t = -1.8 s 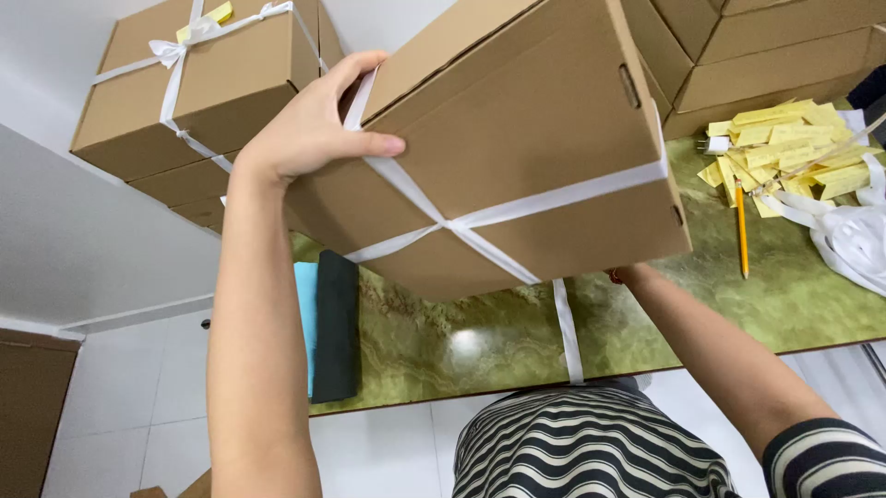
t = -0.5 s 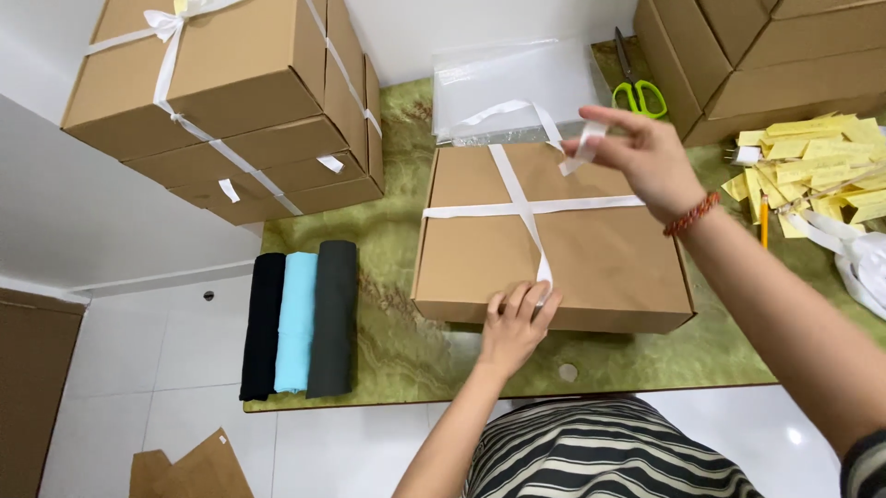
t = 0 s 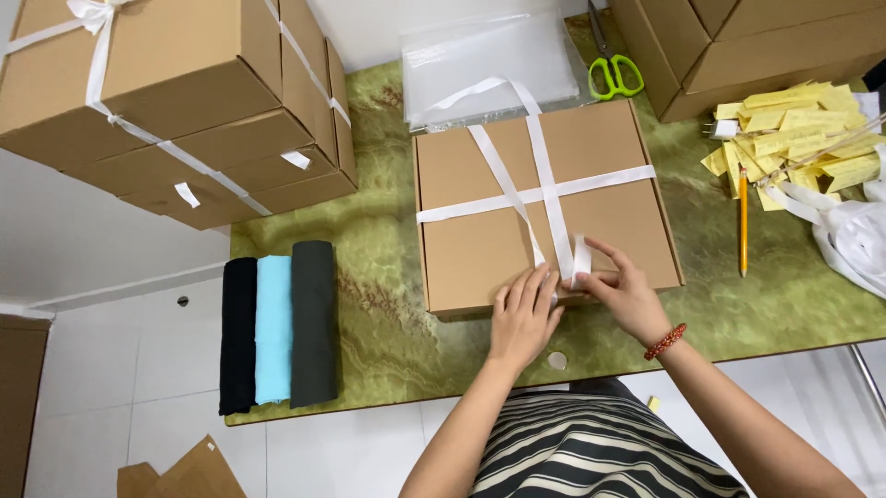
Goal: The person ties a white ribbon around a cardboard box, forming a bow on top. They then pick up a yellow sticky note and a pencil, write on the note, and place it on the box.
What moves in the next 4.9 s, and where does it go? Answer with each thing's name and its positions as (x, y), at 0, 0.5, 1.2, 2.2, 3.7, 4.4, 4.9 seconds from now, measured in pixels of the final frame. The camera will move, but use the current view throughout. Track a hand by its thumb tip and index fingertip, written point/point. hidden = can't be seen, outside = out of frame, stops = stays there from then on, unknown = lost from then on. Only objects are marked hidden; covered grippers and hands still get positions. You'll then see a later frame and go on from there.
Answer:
brown cardboard box: (543, 210) (544, 207) (548, 215) (554, 222) (565, 211) (568, 215) (553, 200)
white ribbon: (545, 194) (540, 194) (543, 212) (545, 230) (558, 208) (566, 212) (549, 194)
left hand: (561, 306)/(557, 273) (430, 234)/(410, 217) (434, 232)/(425, 227) (540, 265)/(519, 237) (559, 321)/(562, 255) (560, 322)/(554, 262) (550, 298)/(540, 238)
right hand: (577, 278)/(586, 240) (644, 188)/(674, 151) (643, 219)/(663, 187) (536, 140)/(523, 134) (550, 139)/(539, 136) (571, 171)/(557, 171) (614, 288)/(591, 274)

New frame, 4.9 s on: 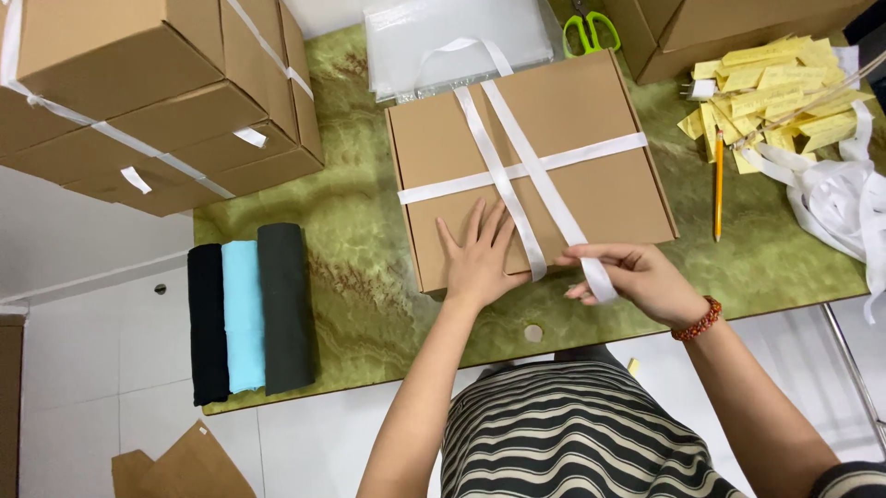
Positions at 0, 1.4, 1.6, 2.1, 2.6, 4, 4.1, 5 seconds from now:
brown cardboard box: (526, 174) (527, 163) (527, 163) (527, 163) (527, 163) (580, 224) (571, 223) (530, 206)
white ribbon: (521, 169) (511, 172) (513, 174) (513, 181) (517, 187) (550, 225) (547, 225) (517, 206)
left hand: (527, 276)/(515, 214) (518, 206)/(514, 203) (518, 205)/(518, 209) (516, 210)/(509, 202) (528, 205)/(512, 198) (503, 152)/(488, 138) (492, 148)/(477, 142) (416, 159)/(387, 142)
right hand: (589, 266)/(566, 251) (457, 39)/(446, 46) (482, 20)/outside (491, 102)/(473, 85) (488, 89)/(480, 87) (545, 112)/(537, 105) (544, 116)/(538, 106) (596, 237)/(581, 240)

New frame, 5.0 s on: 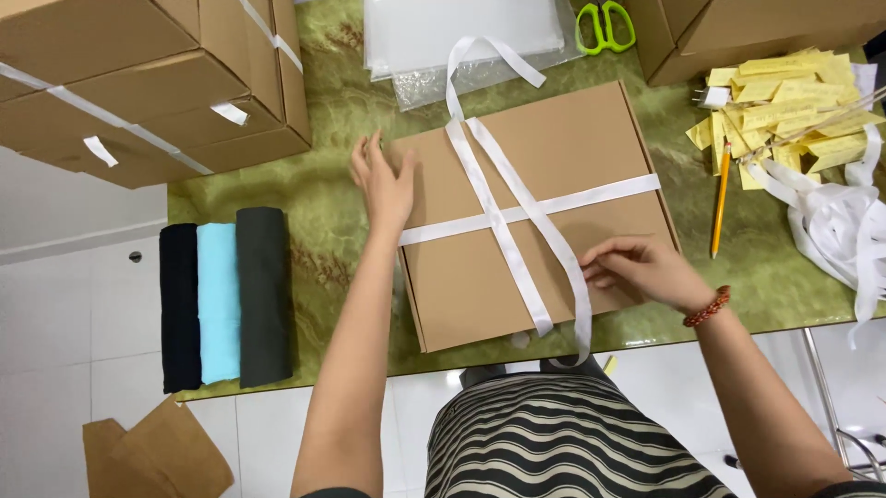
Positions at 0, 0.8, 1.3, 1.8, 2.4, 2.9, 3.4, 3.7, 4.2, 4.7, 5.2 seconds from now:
brown cardboard box: (529, 214) (508, 219) (507, 221) (500, 222) (504, 230) (504, 230) (504, 230) (504, 230) (504, 230) (504, 230) (526, 221)
white ribbon: (515, 214) (492, 217) (484, 217) (479, 221) (481, 224) (497, 231) (491, 222) (492, 221) (496, 230) (495, 229) (497, 210)
left hand: (411, 154)/(380, 133) (389, 247)/(374, 221) (378, 248)/(372, 234) (371, 244)/(369, 241) (462, 198)/(443, 170) (474, 130)/(464, 119) (462, 19)/(456, 7) outside (458, 163)/(456, 145) (481, 352)/(508, 302) (499, 343)/(529, 284)
right hand: (596, 255)/(579, 256) (609, 219)/(611, 197) (604, 220)/(609, 215) (600, 223)/(611, 205) (472, 162)/(452, 122) (492, 139)/(477, 124) (492, 136)/(477, 125) (492, 137)/(482, 130) (491, 143)/(478, 132) (491, 139)/(478, 135) (493, 151)/(483, 140)

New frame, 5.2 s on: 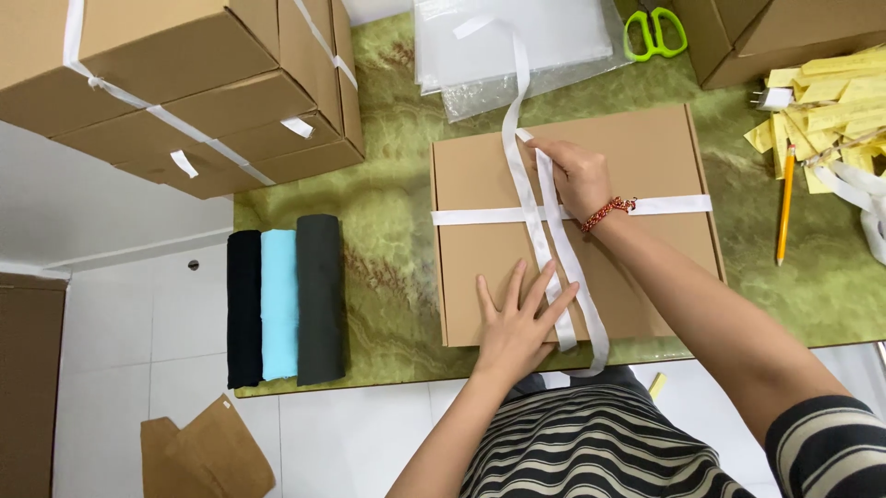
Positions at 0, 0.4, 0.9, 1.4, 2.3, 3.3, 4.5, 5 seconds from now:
brown cardboard box: (573, 224) (547, 191) (550, 191) (550, 199) (562, 216) (558, 227) stops
white ribbon: (544, 213) (531, 175) (521, 177) (520, 187) (539, 202) (528, 215) (531, 224) (556, 218)
left hand: (545, 346)/(578, 285) (542, 308)/(550, 236) (419, 204)/(391, 200) (431, 221)/(417, 207) (432, 218)/(432, 219) (429, 228)/(433, 236) (553, 268)/(518, 257) (592, 268)/(586, 269)
right hand: (540, 155)/(531, 145) (569, 151)/(556, 139) (644, 179)/(688, 135) (641, 198)/(650, 176) (663, 212)/(668, 205) (661, 214)/(657, 222) (507, 149)/(495, 140) (541, 118)/(535, 114)

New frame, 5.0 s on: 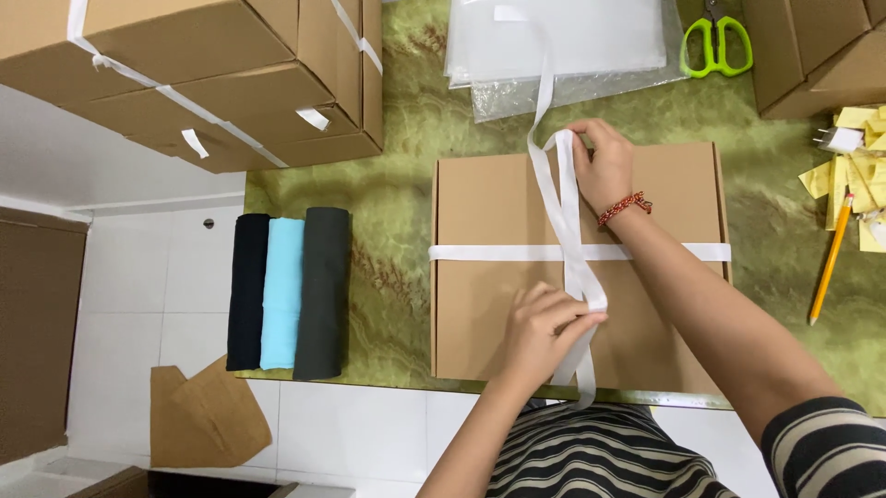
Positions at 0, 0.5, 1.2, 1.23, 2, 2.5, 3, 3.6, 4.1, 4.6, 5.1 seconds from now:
white ribbon: (573, 252) (594, 243) (570, 246) (571, 246) (583, 259) (574, 255) (559, 243) (565, 241) (567, 242) (572, 243) (574, 268)
left hand: (603, 317)/(597, 317) (654, 320)/(647, 325) (559, 239)/(558, 235) (558, 238)/(558, 234) (629, 276)/(628, 263) (599, 158)/(590, 130) (549, 190)/(550, 178) (570, 260)/(573, 246) (563, 245)/(570, 238) (591, 300)/(582, 271) (599, 327)/(595, 323)
right hand: (572, 136)/(566, 132) (614, 135)/(604, 129) (610, 164)/(613, 155) (605, 180)/(606, 174) (625, 193)/(615, 192) (601, 283)/(601, 276) (602, 146)/(597, 148) (600, 143)/(596, 149) (603, 145)/(599, 148) (591, 185)/(590, 190) (597, 324)/(578, 305)

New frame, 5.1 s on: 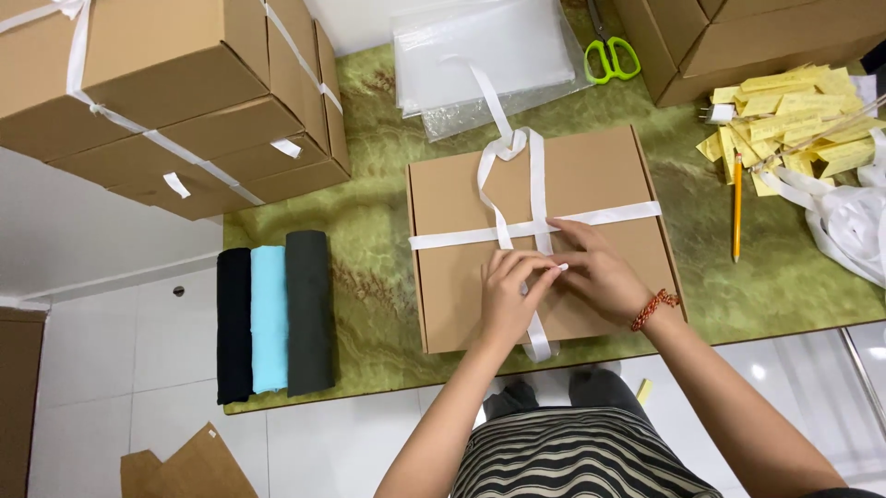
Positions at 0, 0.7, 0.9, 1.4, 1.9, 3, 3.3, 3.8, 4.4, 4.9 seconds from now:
white ribbon: (529, 228) (531, 235) (532, 240) (528, 237) (525, 238) (522, 240) (519, 234) (514, 238) (502, 216) (508, 209)
left hand: (558, 271)/(554, 268) (530, 329)/(521, 295) (527, 327)/(519, 293) (523, 316)/(517, 284) (539, 326)/(526, 291) (508, 358)/(518, 315) (497, 333)/(510, 295) (503, 342)/(521, 312) (516, 339)/(529, 314) (526, 333)/(530, 284)
right hand: (559, 276)/(540, 263) (587, 412)/(577, 411) (590, 447)/(583, 452) (588, 452)/(578, 457) (577, 427)/(577, 418) (536, 328)/(534, 331) (542, 375)/(536, 385) (550, 399)/(542, 399) (530, 290)/(551, 277) (552, 308)/(556, 317)

